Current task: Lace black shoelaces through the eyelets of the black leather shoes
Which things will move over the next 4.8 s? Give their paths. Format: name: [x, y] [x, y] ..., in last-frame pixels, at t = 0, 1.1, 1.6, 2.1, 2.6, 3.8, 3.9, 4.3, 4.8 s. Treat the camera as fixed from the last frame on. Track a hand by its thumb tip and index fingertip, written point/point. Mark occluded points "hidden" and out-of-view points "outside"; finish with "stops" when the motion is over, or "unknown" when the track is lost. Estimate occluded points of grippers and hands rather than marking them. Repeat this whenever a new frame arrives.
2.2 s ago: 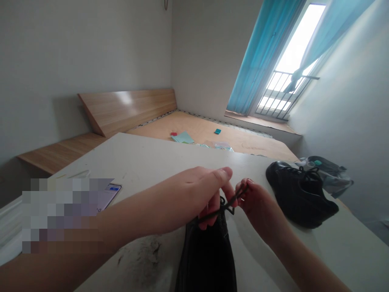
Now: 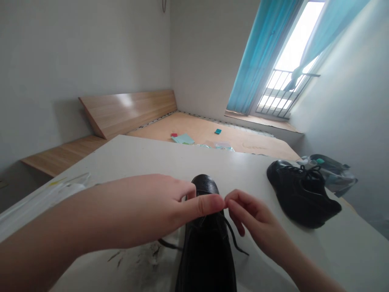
black leather shoe: [205, 242] [205, 242] [205, 242] [205, 242] [205, 242] [205, 242] [205, 242] [208, 252] [206, 242]
black shoelace: [228, 225] [230, 214] [255, 191] [232, 201] [214, 209] [200, 240] [199, 240] [225, 204] [227, 191]
left hand: [214, 202]/[186, 222] [222, 179]/[226, 185] [254, 226]/[288, 267] unknown
right hand: [228, 200]/[227, 214] [244, 185]/[243, 197] [264, 179]/[261, 184] unknown

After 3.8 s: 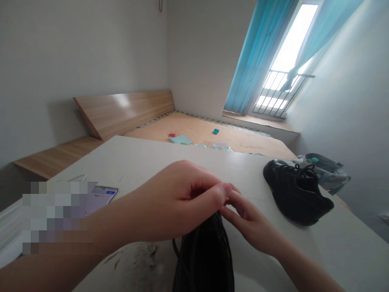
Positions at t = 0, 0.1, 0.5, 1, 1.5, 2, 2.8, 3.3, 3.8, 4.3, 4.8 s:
black shoelace: [196, 239] [195, 239] [221, 204] [222, 190] [219, 162] [170, 159] [218, 177] [219, 184] [234, 159] [213, 147] [214, 175]
left hand: [228, 188]/[204, 216] [225, 191]/[213, 211] [215, 215]/[223, 200] [220, 189]/[225, 182] [199, 146]/[206, 144] [159, 97]/[179, 153] [210, 178]/[195, 187] [189, 189]/[170, 201] [229, 149]/[229, 198] [231, 151]/[228, 191] [241, 185]/[229, 201]
right hand: [220, 207]/[222, 212] [222, 205]/[221, 209] [232, 201]/[221, 200] [221, 205]/[219, 211] [254, 174]/[260, 198] [218, 198]/[214, 200] [233, 196]/[230, 193] [252, 186]/[258, 209] [269, 181]/[265, 195] [200, 202]/[189, 194] unknown

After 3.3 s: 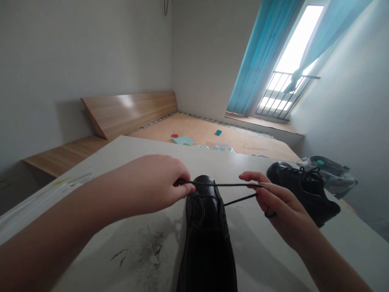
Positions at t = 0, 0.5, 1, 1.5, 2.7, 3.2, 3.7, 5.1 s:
black leather shoe: [207, 239] [207, 239] [207, 239] [207, 239] [206, 229] [203, 233] [194, 268] hidden
black shoelace: [224, 185] [240, 160] [220, 148] [221, 175] [243, 206] stops
left hand: [194, 189]/[176, 200] [239, 150]/[239, 197] [240, 152]/[236, 191] [248, 185]/[236, 200] [209, 205]/[213, 205] [211, 224]/[213, 212] [208, 215]/[223, 219] unknown
right hand: [256, 187]/[262, 211] [274, 183]/[270, 196] [206, 202]/[194, 194] unknown

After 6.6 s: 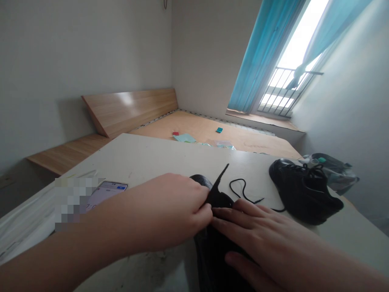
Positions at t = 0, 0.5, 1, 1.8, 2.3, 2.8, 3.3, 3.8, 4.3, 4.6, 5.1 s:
black shoelace: [246, 195] [246, 195] [246, 195] [246, 195] [258, 209] [261, 210] [250, 205] hidden hidden hidden [228, 234]
black insole: [218, 203] [224, 207] [239, 227] [240, 237] [237, 233] [236, 232] [237, 233] [244, 239] stops
left hand: [211, 206]/[197, 218] [207, 167]/[206, 179] [205, 185]/[189, 194] [221, 211]/[209, 220] [222, 226]/[216, 233] [220, 226]/[216, 233] [221, 228]/[217, 234] [254, 211]/[238, 209] [253, 190]/[243, 198] [216, 172]/[205, 185] [210, 198]/[207, 209]
right hand: [228, 249]/[210, 221] [230, 206]/[234, 207] [241, 210]/[260, 223] [240, 195]/[238, 181] [233, 187]/[233, 188] [239, 188]/[242, 184] [229, 183]/[233, 191] [272, 144]/[271, 153] [261, 151]/[260, 145] [262, 151]/[260, 150] [234, 270]/[218, 263]

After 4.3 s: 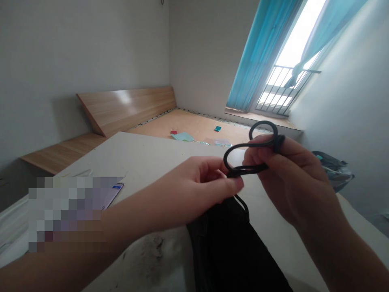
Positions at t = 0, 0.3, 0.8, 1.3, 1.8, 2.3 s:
black leather shoe: [201, 243] [201, 243] [201, 243] [201, 243] [201, 243] [207, 251]
black shoelace: hidden [248, 154] [220, 232] [229, 228] [227, 224] [216, 218]
black insole: [237, 242] [237, 242] [237, 242] [237, 242] [237, 242] [215, 189]
left hand: [248, 187]/[238, 196] [212, 170]/[201, 183] [206, 196]/[203, 207] [219, 209]/[217, 219] [214, 211]/[206, 220] [209, 198]/[203, 210]
right hand: [257, 148]/[255, 142] [258, 148]/[255, 147] [229, 269]/[213, 262] [242, 207]/[234, 204] [246, 221]/[256, 232] [217, 222]/[213, 225]

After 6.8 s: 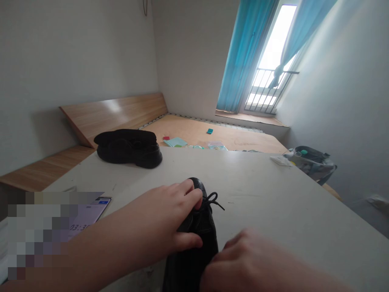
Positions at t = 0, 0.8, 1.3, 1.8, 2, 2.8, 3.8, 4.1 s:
black leather shoe: [194, 247] [195, 247] [194, 246] [194, 250] [195, 252] [189, 259] [193, 253] [189, 252]
black shoelace: [210, 200] [208, 200] [217, 194] [215, 195] [214, 196] [180, 186] [217, 233] [203, 218]
left hand: [197, 240]/[198, 212] [199, 215]/[198, 222] [194, 216]/[190, 227] [193, 220]/[197, 215] [192, 225]/[196, 221] [208, 191]/[192, 218] [190, 231]/[195, 221] [213, 201]/[197, 219]
right hand: [202, 285]/[212, 289] [219, 194]/[218, 209] [243, 170]/[248, 174] [232, 174]/[234, 179] [230, 175]/[231, 180] [219, 201]/[210, 200] [253, 202]/[251, 235] [218, 231]/[228, 248]

